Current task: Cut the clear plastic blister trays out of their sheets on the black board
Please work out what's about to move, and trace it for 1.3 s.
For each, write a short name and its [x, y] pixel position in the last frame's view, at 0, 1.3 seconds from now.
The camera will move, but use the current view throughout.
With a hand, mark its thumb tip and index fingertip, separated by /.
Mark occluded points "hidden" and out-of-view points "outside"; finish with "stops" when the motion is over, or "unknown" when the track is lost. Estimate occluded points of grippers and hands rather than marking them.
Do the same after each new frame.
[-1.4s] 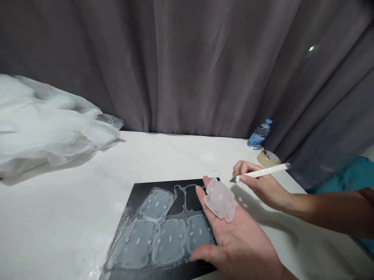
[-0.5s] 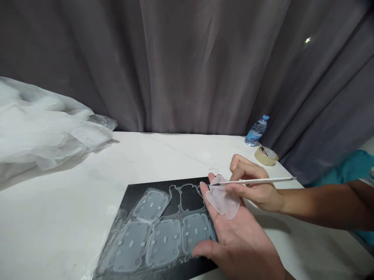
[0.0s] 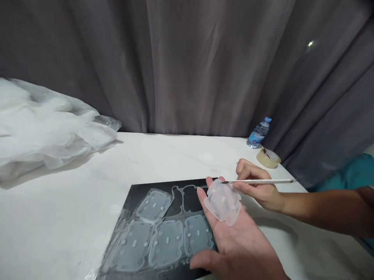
white craft knife: [258, 181] [245, 179]
clear plastic blister tray: [223, 202] [239, 197]
left hand: [184, 261]/[201, 191] [239, 186]/[219, 180]
right hand: [235, 183]/[244, 189] [236, 201]/[228, 189]

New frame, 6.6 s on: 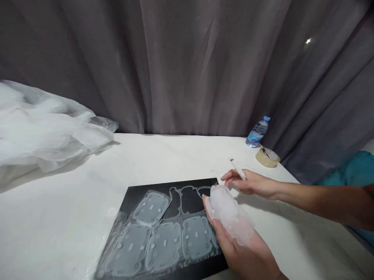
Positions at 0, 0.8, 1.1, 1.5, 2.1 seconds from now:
white craft knife: [238, 170] [221, 141] [195, 189] [195, 210] [249, 181]
clear plastic blister sheet: [165, 236] [174, 239] [174, 238] [175, 250] [198, 225]
right hand: [233, 183]/[226, 183] [199, 214]/[185, 209] [179, 193]/[172, 203] [169, 234]/[180, 220] [230, 182]/[236, 187]

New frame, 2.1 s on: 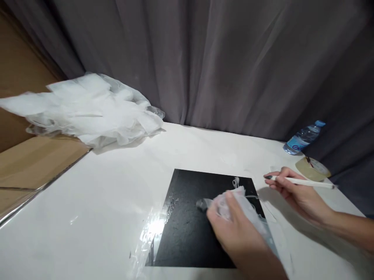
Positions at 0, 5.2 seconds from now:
white craft knife: [300, 182] [319, 155]
clear plastic blister sheet: [237, 210] [246, 219]
right hand: [275, 178]/[280, 185] [285, 209]/[274, 209]

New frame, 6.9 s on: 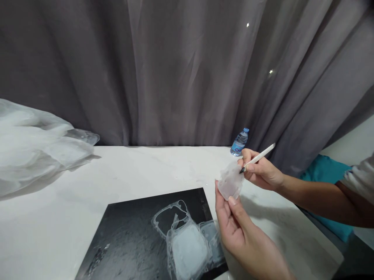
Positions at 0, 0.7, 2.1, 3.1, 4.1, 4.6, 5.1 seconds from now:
white craft knife: [257, 158] [255, 158] [234, 159] [212, 215] [222, 217] [221, 225] [230, 241]
clear plastic blister sheet: [189, 245] [189, 245] [184, 228] [152, 250] [155, 228] stops
clear plastic blister tray: hidden hidden [223, 201] hidden [192, 227] [192, 227] [194, 224]
clear plastic blister tray: hidden hidden [203, 217] [182, 230] [186, 213] stops
left hand: [225, 196]/[216, 186] [226, 193]/[213, 185] [141, 248]/[131, 262] [186, 261]/[156, 261] unknown
right hand: [245, 172]/[249, 165] [240, 169]/[247, 166] [228, 177]/[233, 174] [200, 240]/[204, 231] [206, 238]/[210, 235] [203, 246]/[208, 243] [209, 250]/[209, 255]

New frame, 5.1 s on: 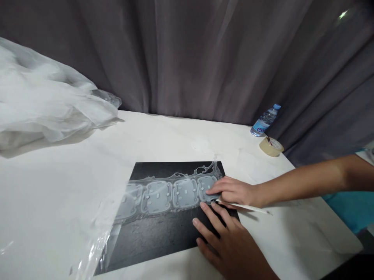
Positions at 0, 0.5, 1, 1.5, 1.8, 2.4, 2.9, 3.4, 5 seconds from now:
white craft knife: [244, 207] [232, 129] [250, 164] [230, 156] [230, 156] [227, 158] [278, 174] [259, 173] [227, 194]
clear plastic blister tray: [209, 188] [215, 148] [215, 183] [218, 188] [217, 189] [221, 210] [222, 211] [232, 198] [198, 143]
clear plastic blister tray: [185, 193] [185, 193] [185, 193] [185, 193] [185, 193] [185, 193] [185, 193] [185, 193] [193, 182]
left hand: [229, 216]/[220, 197] [227, 215]/[216, 195] [214, 177]/[214, 178] [213, 182]/[213, 182] [214, 184]/[215, 184] [219, 204]/[215, 207] [212, 206]/[211, 207] [219, 193]/[219, 189] [216, 206]/[203, 188]
right hand: [223, 211]/[223, 214] [214, 175]/[207, 172] [231, 175]/[235, 174] [218, 169]/[224, 169] [217, 172]/[224, 170] [214, 172]/[222, 170] [247, 190]/[255, 187] [243, 188]/[250, 185] [209, 200]/[212, 202]

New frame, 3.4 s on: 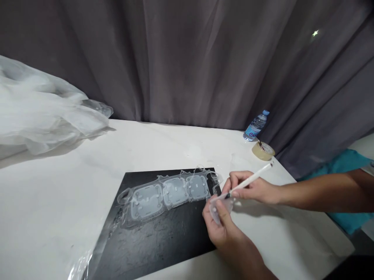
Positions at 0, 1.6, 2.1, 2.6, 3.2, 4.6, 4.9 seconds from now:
white craft knife: [248, 181] [220, 203] [202, 131] [228, 187] [209, 164] [247, 171] [247, 170]
clear plastic blister tray: [221, 208] [188, 154] stops
clear plastic blister tray: [198, 187] [184, 192] [187, 152] [191, 200] [196, 206] [208, 208] [211, 207]
left hand: [209, 203]/[211, 198] [208, 216]/[195, 198] unknown
right hand: [233, 197]/[240, 194] [201, 211]/[204, 213] [183, 224]/[169, 215] [216, 200]/[218, 196] [195, 183]/[205, 179] [228, 182]/[231, 184] [226, 186]/[231, 186]

